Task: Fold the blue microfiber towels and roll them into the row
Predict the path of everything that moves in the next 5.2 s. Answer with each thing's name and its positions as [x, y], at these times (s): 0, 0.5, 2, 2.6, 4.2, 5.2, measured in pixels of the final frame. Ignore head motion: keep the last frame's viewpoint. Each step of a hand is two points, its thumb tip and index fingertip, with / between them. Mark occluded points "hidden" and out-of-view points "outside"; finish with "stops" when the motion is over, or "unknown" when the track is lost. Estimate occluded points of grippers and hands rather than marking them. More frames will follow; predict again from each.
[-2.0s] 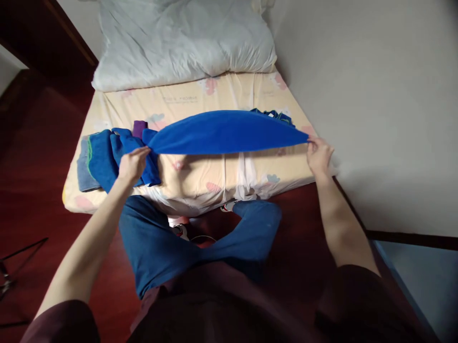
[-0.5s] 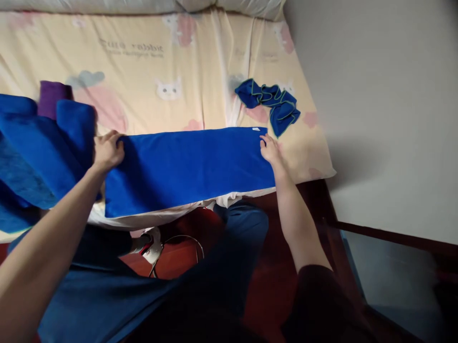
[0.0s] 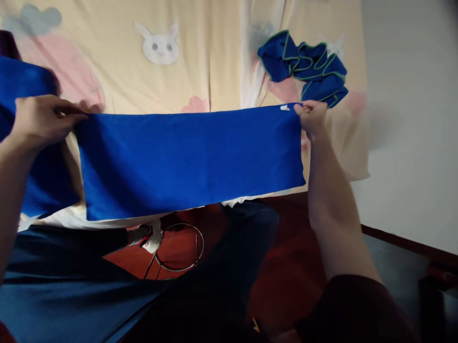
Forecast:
blue microfiber towel with white tag: [199, 160] [201, 149] [200, 156] [200, 156] [200, 156] [224, 154]
left hand: [85, 108]/[79, 108] [100, 112]/[84, 93] [199, 174]/[199, 150] [133, 205]/[114, 179] unknown

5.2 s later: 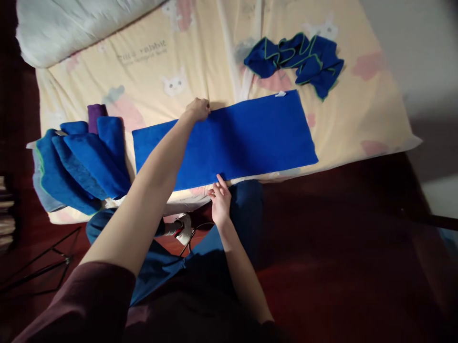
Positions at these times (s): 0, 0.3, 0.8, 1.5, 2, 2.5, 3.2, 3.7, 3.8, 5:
blue microfiber towel with white tag: [218, 143] [219, 142] [218, 145] [207, 149] hidden outside hidden hidden hidden [1, 122]
right hand: [213, 183]/[216, 175] [215, 183]/[216, 176] [212, 186]/[216, 179] [220, 193]/[221, 187] unknown

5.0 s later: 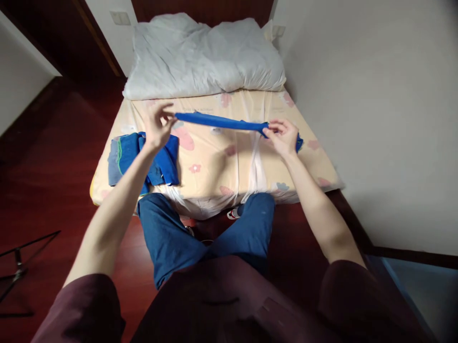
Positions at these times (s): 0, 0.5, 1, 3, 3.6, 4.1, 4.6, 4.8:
blue microfiber towel with white tag: [220, 122] [214, 168] [214, 171] [214, 173] [214, 172] [215, 164] stops
left hand: [182, 120]/[174, 111] [190, 189]/[189, 188] [189, 196]/[188, 197] [197, 147]/[192, 146] [196, 148]/[190, 147] [195, 143]/[195, 138] [205, 151]/[200, 143] [203, 149]/[198, 142]
right hand: [259, 129]/[269, 124] [233, 189]/[238, 190] unknown

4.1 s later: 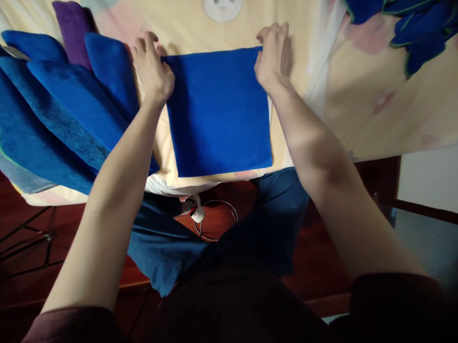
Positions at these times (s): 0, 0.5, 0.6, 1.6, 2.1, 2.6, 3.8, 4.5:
left hand: [168, 63]/[162, 43] [195, 84]/[180, 60] [190, 80]/[174, 57] [187, 190]/[184, 169] [178, 189]/[184, 176] [176, 180]/[184, 172] [172, 176]/[175, 172] [174, 168]/[174, 166]
right hand: [260, 47]/[259, 37] [226, 79]/[232, 56] [238, 70]/[245, 48] [255, 171]/[252, 151] [268, 178]/[262, 169] [269, 172]/[258, 161] [268, 164]/[265, 159] [270, 158]/[267, 156]

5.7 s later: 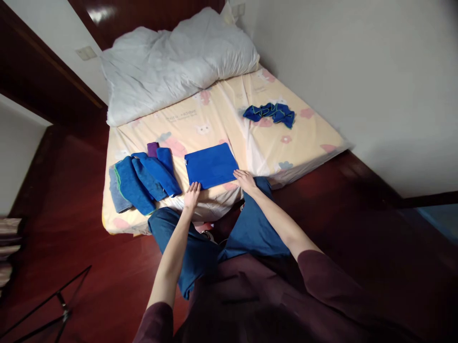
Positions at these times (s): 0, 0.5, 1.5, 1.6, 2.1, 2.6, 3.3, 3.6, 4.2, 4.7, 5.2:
blue microfiber towel with white tag: [212, 166] [213, 176] [214, 177] [213, 177] [213, 176] [213, 176] stops
left hand: [194, 193]/[201, 184] [190, 203]/[195, 194] [193, 195]/[191, 195] [193, 195]/[191, 195] [201, 200]/[202, 193] [195, 203]/[201, 193] [192, 195]/[190, 192] [193, 195]/[190, 192] [191, 193]/[189, 194] [195, 196]/[197, 193] [195, 201]/[199, 189]
right hand: [239, 179]/[231, 175] [244, 184]/[236, 180] [240, 176]/[240, 173] [240, 176]/[240, 172] [235, 186]/[231, 181] [241, 184]/[234, 181] [241, 176]/[240, 172] [239, 175]/[240, 172] [240, 177]/[236, 173] [237, 182]/[233, 176] [241, 182]/[233, 176]

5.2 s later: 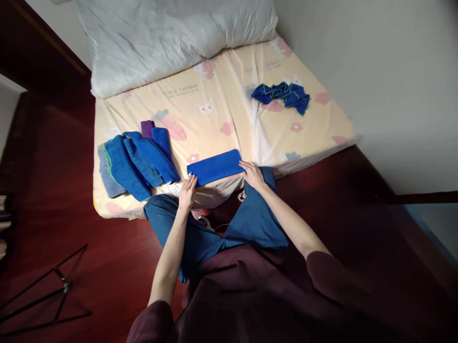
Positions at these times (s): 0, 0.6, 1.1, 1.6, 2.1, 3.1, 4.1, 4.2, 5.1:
blue microfiber towel with white tag: [215, 168] [216, 174] [214, 176] [214, 178] [216, 180] [201, 153] [173, 151] [173, 149] [171, 143]
left hand: [193, 189]/[198, 177] [190, 183]/[190, 177] [187, 182]/[187, 180] [194, 190]/[196, 188] [198, 186]/[198, 195] [192, 151]/[184, 147] [165, 151]/[141, 139] [170, 159]/[151, 147] [182, 169]/[188, 168]
right hand: [244, 172]/[236, 164] [244, 168]/[243, 163] [241, 166]/[242, 162] [240, 168]/[235, 165] [240, 170]/[234, 166] [222, 171]/[221, 165] [188, 177]/[187, 165] [192, 177]/[192, 161] [263, 196]/[257, 196]

